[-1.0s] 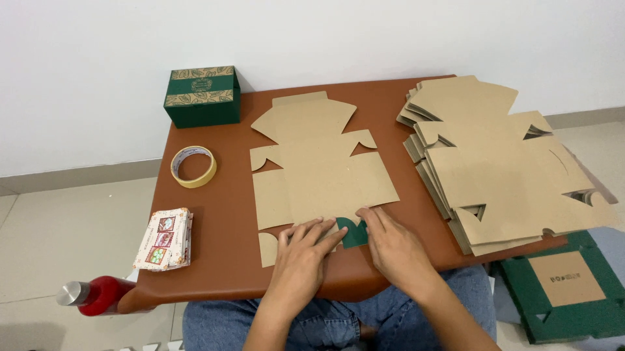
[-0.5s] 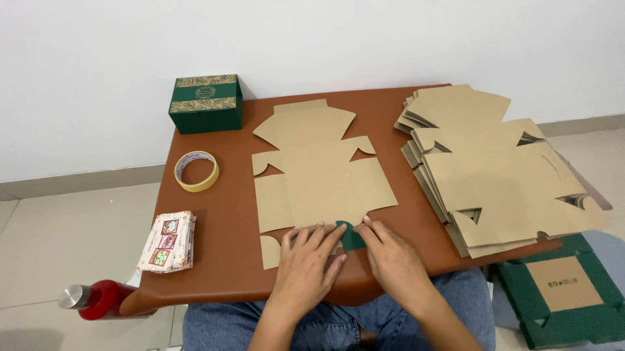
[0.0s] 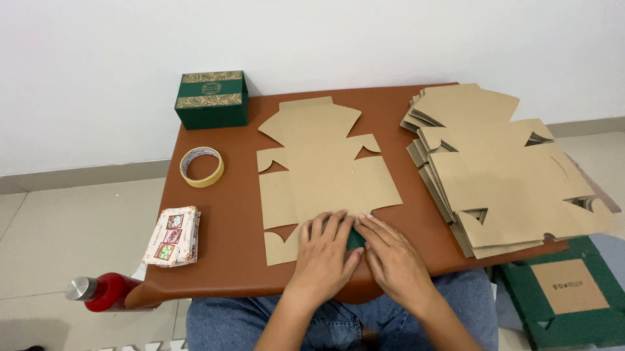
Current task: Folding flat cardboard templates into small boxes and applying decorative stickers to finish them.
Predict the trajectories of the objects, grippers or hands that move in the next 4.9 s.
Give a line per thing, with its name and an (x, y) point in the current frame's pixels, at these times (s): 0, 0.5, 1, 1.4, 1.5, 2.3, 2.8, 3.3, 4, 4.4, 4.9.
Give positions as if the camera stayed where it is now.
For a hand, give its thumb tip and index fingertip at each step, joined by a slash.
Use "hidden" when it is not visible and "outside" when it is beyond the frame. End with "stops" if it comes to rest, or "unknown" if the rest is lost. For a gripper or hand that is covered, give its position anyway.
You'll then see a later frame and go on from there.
brown and green cardboard box template: (318, 181) (322, 180) (331, 190) (326, 190) (326, 191) (326, 191) (324, 191) (325, 190) (322, 189) (323, 190) (324, 194)
left hand: (360, 249)/(351, 217) (361, 247)/(357, 216) (360, 257)/(362, 233) (357, 256)/(351, 217) (357, 258)/(346, 209) (359, 256)/(348, 224) (358, 256)/(348, 224) (359, 257)/(348, 224) (358, 256)/(347, 225) (360, 260)/(349, 227) (361, 263)/(349, 231)
right hand: (367, 250)/(358, 225) (370, 248)/(366, 219) (377, 265)/(378, 234) (362, 262)/(363, 233) (363, 259)/(366, 227) (364, 193)/(354, 176) (358, 190)/(357, 168) (356, 175)/(348, 160) (346, 157)/(345, 134) (326, 134)/(335, 117) (323, 113)/(332, 111)

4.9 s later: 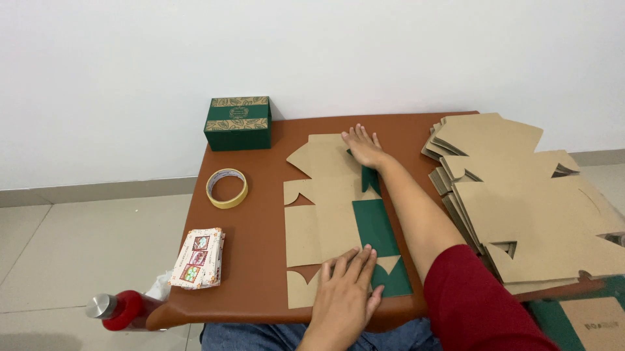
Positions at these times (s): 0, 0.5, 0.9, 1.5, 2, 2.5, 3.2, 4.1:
brown and green cardboard box template: (344, 214) (348, 212) (348, 211) (349, 209) (354, 211) (359, 208) (354, 208) (356, 212)
left hand: (383, 290)/(371, 255) (382, 282)/(372, 248) (380, 278)/(369, 250) (331, 300)/(290, 271) (360, 308)/(341, 270) (342, 271)/(323, 256) (340, 282)/(333, 253) (340, 232)/(325, 209)
right hand: (344, 133)/(352, 129) (385, 149)/(377, 147) (368, 233)/(375, 207) (374, 297)/(388, 256) (375, 298)/(390, 257) (378, 297)/(393, 256) (374, 300)/(382, 261) (354, 295)/(356, 260)

